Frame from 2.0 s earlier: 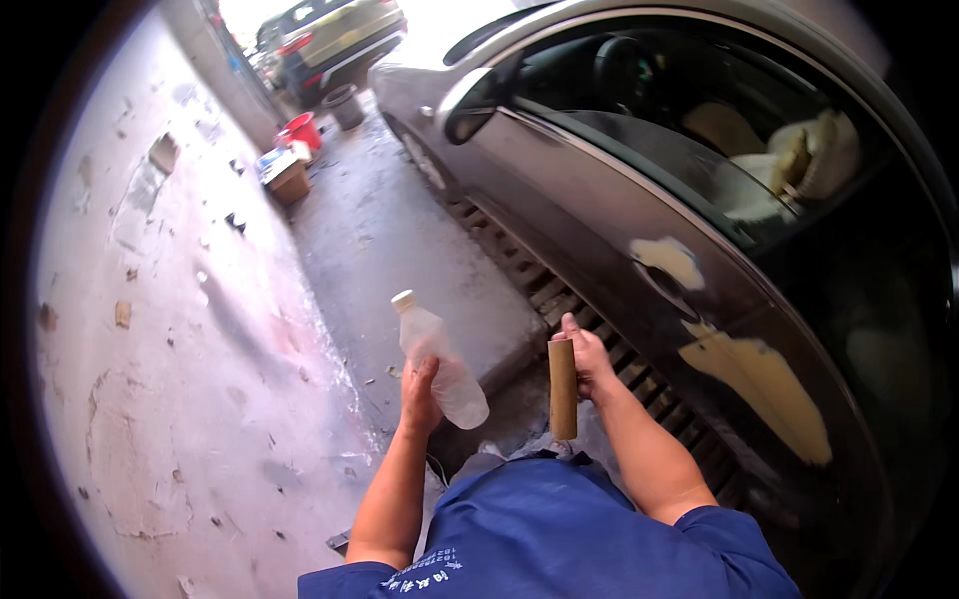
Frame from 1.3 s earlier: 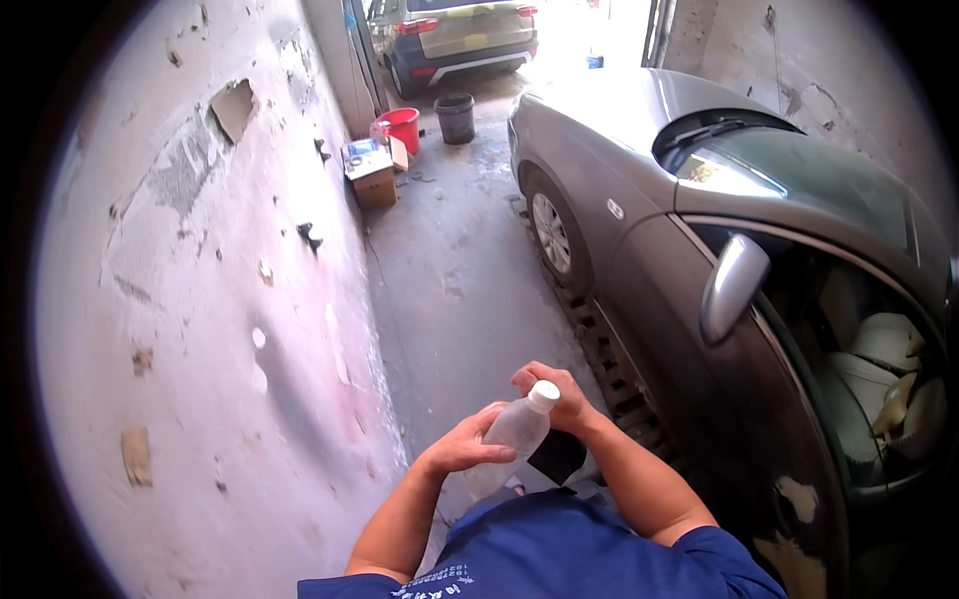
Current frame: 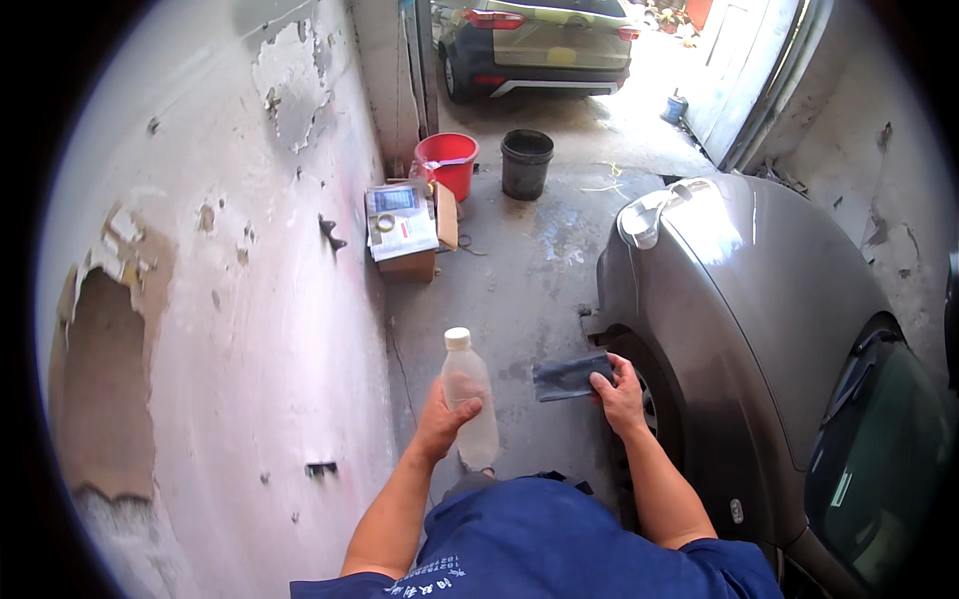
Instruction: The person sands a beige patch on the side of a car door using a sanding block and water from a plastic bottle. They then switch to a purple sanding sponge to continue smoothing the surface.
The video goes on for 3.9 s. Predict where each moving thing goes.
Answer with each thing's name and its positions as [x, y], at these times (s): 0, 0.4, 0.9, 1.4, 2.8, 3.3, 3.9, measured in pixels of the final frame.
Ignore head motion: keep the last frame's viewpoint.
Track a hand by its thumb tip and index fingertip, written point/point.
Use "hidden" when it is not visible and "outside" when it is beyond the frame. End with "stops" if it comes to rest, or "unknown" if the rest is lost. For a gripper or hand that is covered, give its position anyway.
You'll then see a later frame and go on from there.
clear plastic water bottle: [469, 401] [500, 280] [536, 186] [532, 134] [545, 102] [514, 112] [533, 145]
white bottle cap: [457, 338] [511, 241] [551, 176] [556, 129] [551, 99] [529, 108] [543, 132]
sanding block with dark sandpaper: [572, 377] [597, 315] [562, 181] [551, 133] [550, 101] [527, 110] [544, 130]
left hand: [479, 404]/[473, 377] [515, 284]/[500, 266] [539, 201]/[526, 173] [519, 152]/[512, 140] [489, 191]/[506, 204] [481, 146]/[473, 154] [534, 148]/[535, 142]
right hand: [594, 375]/[603, 356] [618, 318]/[614, 314] [571, 169]/[571, 186] [550, 124]/[563, 134] [546, 98]/[557, 100] [525, 106]/[535, 110] [544, 131]/[547, 132]

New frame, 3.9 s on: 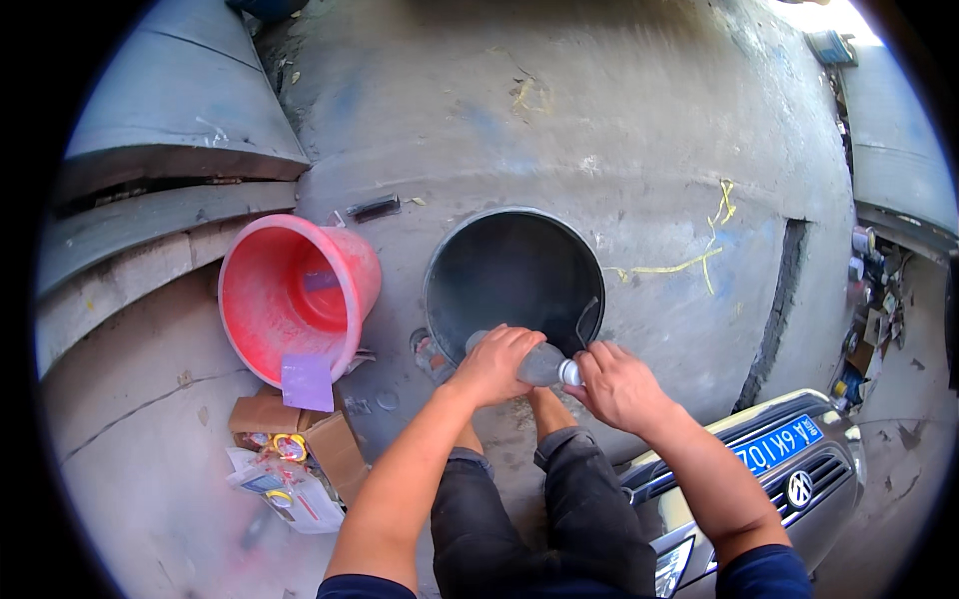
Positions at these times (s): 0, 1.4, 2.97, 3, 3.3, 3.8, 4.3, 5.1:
clear plastic water bottle: [524, 359] hidden hidden hidden hidden [503, 286] [519, 312] [541, 334]
white bottle cap: [571, 373] [560, 320] [546, 320] [547, 319] [550, 319] [552, 304] [546, 320] [562, 334]
sanding block with dark sandpaper: [581, 332] [571, 277] [554, 287] [555, 286] [552, 284] [574, 279] hidden hidden
left hand: [526, 379]/[539, 335] [492, 300]/[466, 298] [512, 301]/[485, 299] [513, 305]/[487, 302] [511, 297]/[472, 289] [504, 304]/[484, 270] [502, 328]/[509, 288] [519, 359]/[527, 317]
right hand: [574, 386]/[587, 369] [554, 340]/[562, 314] [552, 333]/[562, 314] [552, 333]/[563, 314] [549, 335]/[560, 315] [543, 320]/[559, 302] [543, 336]/[549, 309] [547, 350]/[567, 344]

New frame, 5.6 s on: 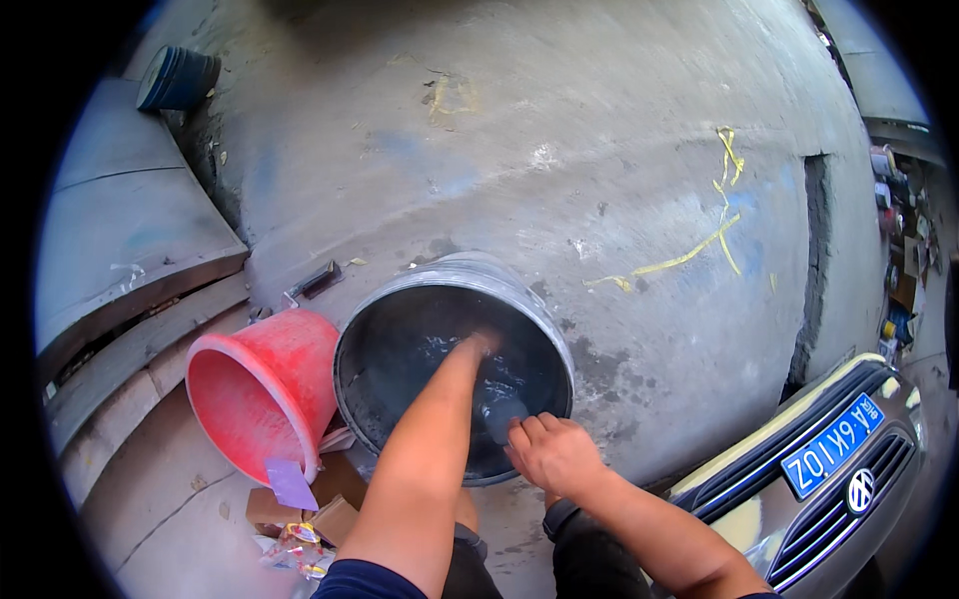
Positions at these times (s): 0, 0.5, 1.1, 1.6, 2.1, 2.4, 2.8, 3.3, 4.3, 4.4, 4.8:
clear plastic water bottle: [506, 416] [508, 406] [534, 401] [533, 409] [528, 405] [521, 408] [503, 381] stops
sanding block with dark sandpaper: hidden [409, 393] [290, 419] [281, 357] [281, 357] hidden hidden hidden hidden hidden hidden
purple sanding sheet: [291, 484] [291, 484] [291, 484] [325, 382] [270, 386] [261, 443] [404, 469] [470, 463] [428, 370] [432, 369] [425, 383]
left hand: [492, 336]/[495, 335] [400, 408]/[397, 397] [292, 424]/[291, 405] [311, 359]/[307, 344] [277, 378]/[279, 374] [261, 428]/[267, 422] [396, 454]/[404, 438] [435, 444]/[444, 422] [434, 364]/[438, 356] [431, 356]/[438, 350] [428, 364]/[444, 357]
right hand: [515, 447]/[522, 431] [517, 439]/[520, 421] [537, 428]/[538, 408] [545, 435]/[543, 411] [539, 434]/[537, 409] [526, 430]/[524, 406] [429, 477]/[440, 476] [504, 441]/[501, 441] [444, 407]/[447, 383] [468, 361]/[476, 345] [449, 387]/[461, 374]

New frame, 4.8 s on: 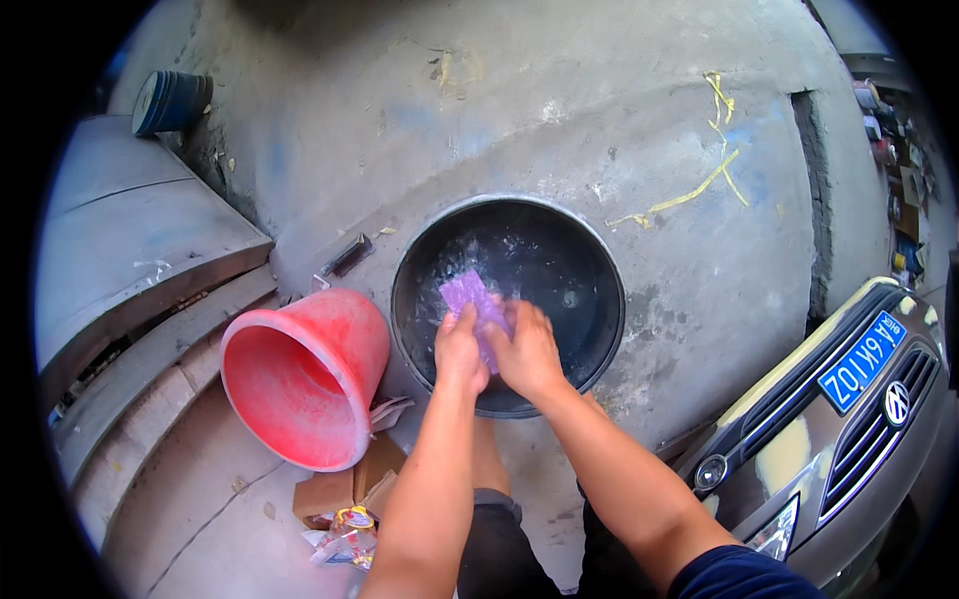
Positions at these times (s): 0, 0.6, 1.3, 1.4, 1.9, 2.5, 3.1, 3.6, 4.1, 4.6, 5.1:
clear plastic water bottle: [545, 313] [545, 313] [545, 313] [545, 313] [506, 308] [492, 355] [474, 504] [567, 597] outside outside outside
white bottle cap: [548, 308] [548, 308] [548, 308] [548, 308] [516, 319] [483, 421] [451, 546] outside outside outside outside
purple sanding sheet: [475, 310] [503, 350] [512, 348] [509, 330] [562, 337] [515, 287] [614, 505] outside outside outside outside
left hand: [471, 303]/[484, 295] [490, 300]/[486, 295] [473, 309]/[476, 316] [487, 306]/[500, 310] [500, 283]/[512, 292] [473, 342]/[506, 355] [456, 500]/[499, 506] outside/[585, 593] outside outside outside
right hand: [496, 318]/[505, 305] [513, 356]/[510, 352] [533, 377]/[544, 332] [525, 363]/[530, 332] [577, 341]/[583, 342] [528, 311]/[529, 302] [605, 515]/[608, 501] outside outside outside outside

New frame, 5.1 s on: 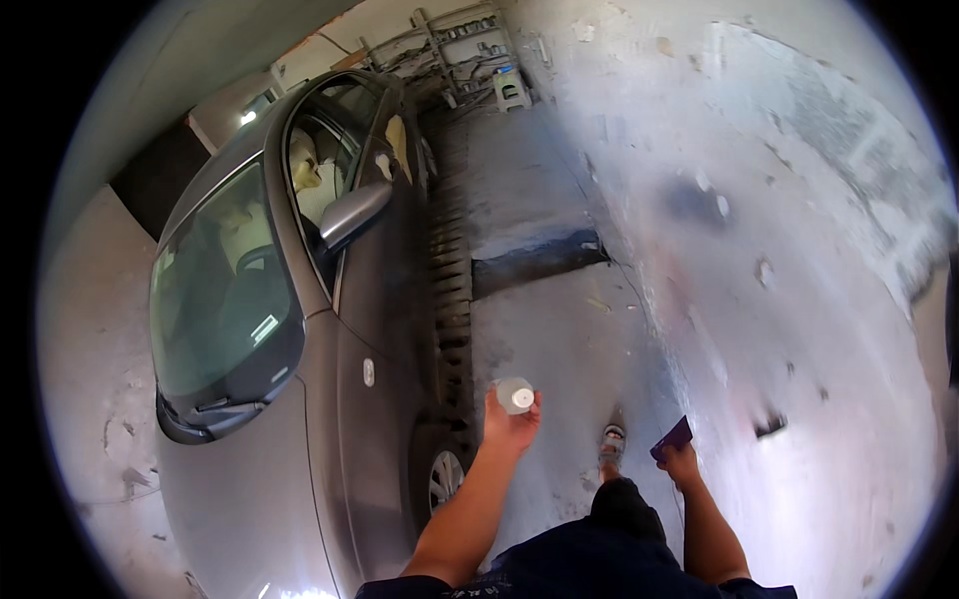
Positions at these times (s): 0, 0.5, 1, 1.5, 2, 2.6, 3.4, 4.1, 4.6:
clear plastic water bottle: [514, 395] [468, 206] [401, 127] [329, 171] [293, 182] [291, 179] [296, 181] [308, 180] [310, 182]
white bottle cap: [521, 398] [503, 208] [438, 134] [357, 180] [320, 210] [312, 206] [322, 207] [339, 199] [343, 198]
purple sanding sheet: [671, 439] [608, 287] [516, 222] [405, 205] [379, 200] [380, 210] [372, 205] [372, 208] [363, 187]
left hand: [493, 387]/[514, 386] [458, 199]/[478, 203] [417, 123]/[405, 126] [354, 163]/[343, 163] [316, 167]/[305, 171] [318, 164]/[303, 169] [324, 168]/[306, 169] [336, 168]/[315, 170] [337, 171]/[318, 175]
right hand: [665, 450]/[665, 446] [606, 290]/[605, 293] [509, 221]/[514, 226] [404, 202]/[405, 200] [376, 204]/[388, 194] [375, 213]/[388, 205] [374, 206]/[374, 198] [372, 210]/[368, 202] [365, 190]/[362, 179]

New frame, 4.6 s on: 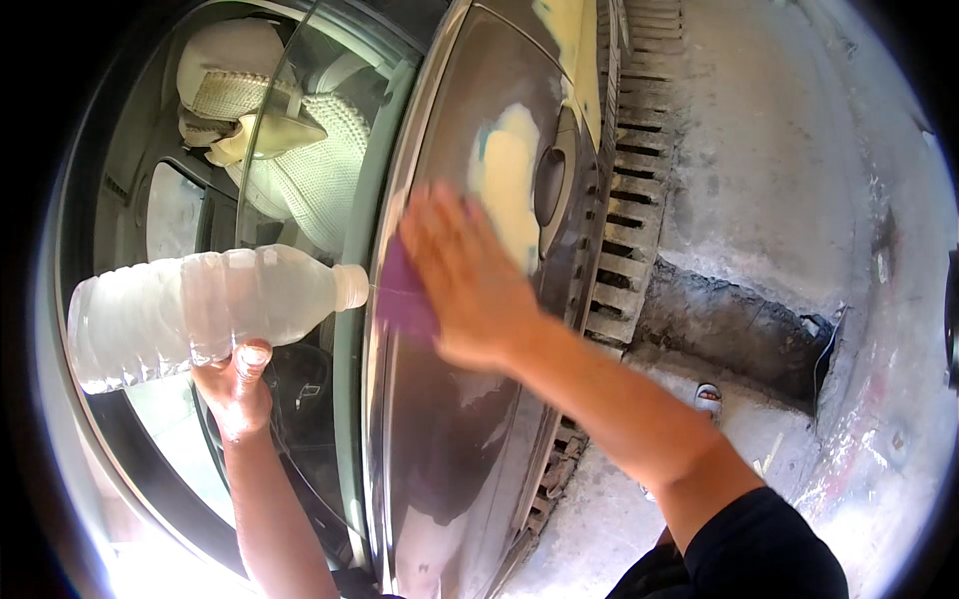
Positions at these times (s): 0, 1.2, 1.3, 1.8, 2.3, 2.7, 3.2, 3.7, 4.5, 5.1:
clear plastic water bottle: [210, 313] [204, 313] [209, 307] [205, 312] [201, 302] [200, 297] [189, 306] [183, 312] [194, 312] [212, 300]
white bottle cap: [351, 286] [344, 295] [353, 294] [337, 301] [329, 291] [318, 289] [297, 302] [289, 309] [318, 310] [352, 297]
purple sanding sheet: [408, 285] [403, 346] [441, 447] [435, 399] [438, 315] [479, 314] [504, 375] [515, 344] [471, 442] [427, 306]
left hand: [253, 352]/[217, 288] [242, 356]/[207, 286] [244, 354]/[208, 284] [234, 350]/[203, 283] [226, 340]/[191, 277] [213, 334]/[183, 275] [194, 342]/[163, 282] [187, 344]/[162, 288] [206, 356]/[175, 289] [243, 346]/[206, 283]
right hand: [420, 298]/[409, 219] [423, 369]/[407, 295] [442, 438]/[426, 380] [443, 412]/[452, 344] [438, 367]/[478, 292] [453, 345]/[519, 288] [489, 358]/[532, 306] [489, 354]/[527, 300] [450, 442]/[473, 376] [424, 350]/[431, 268]

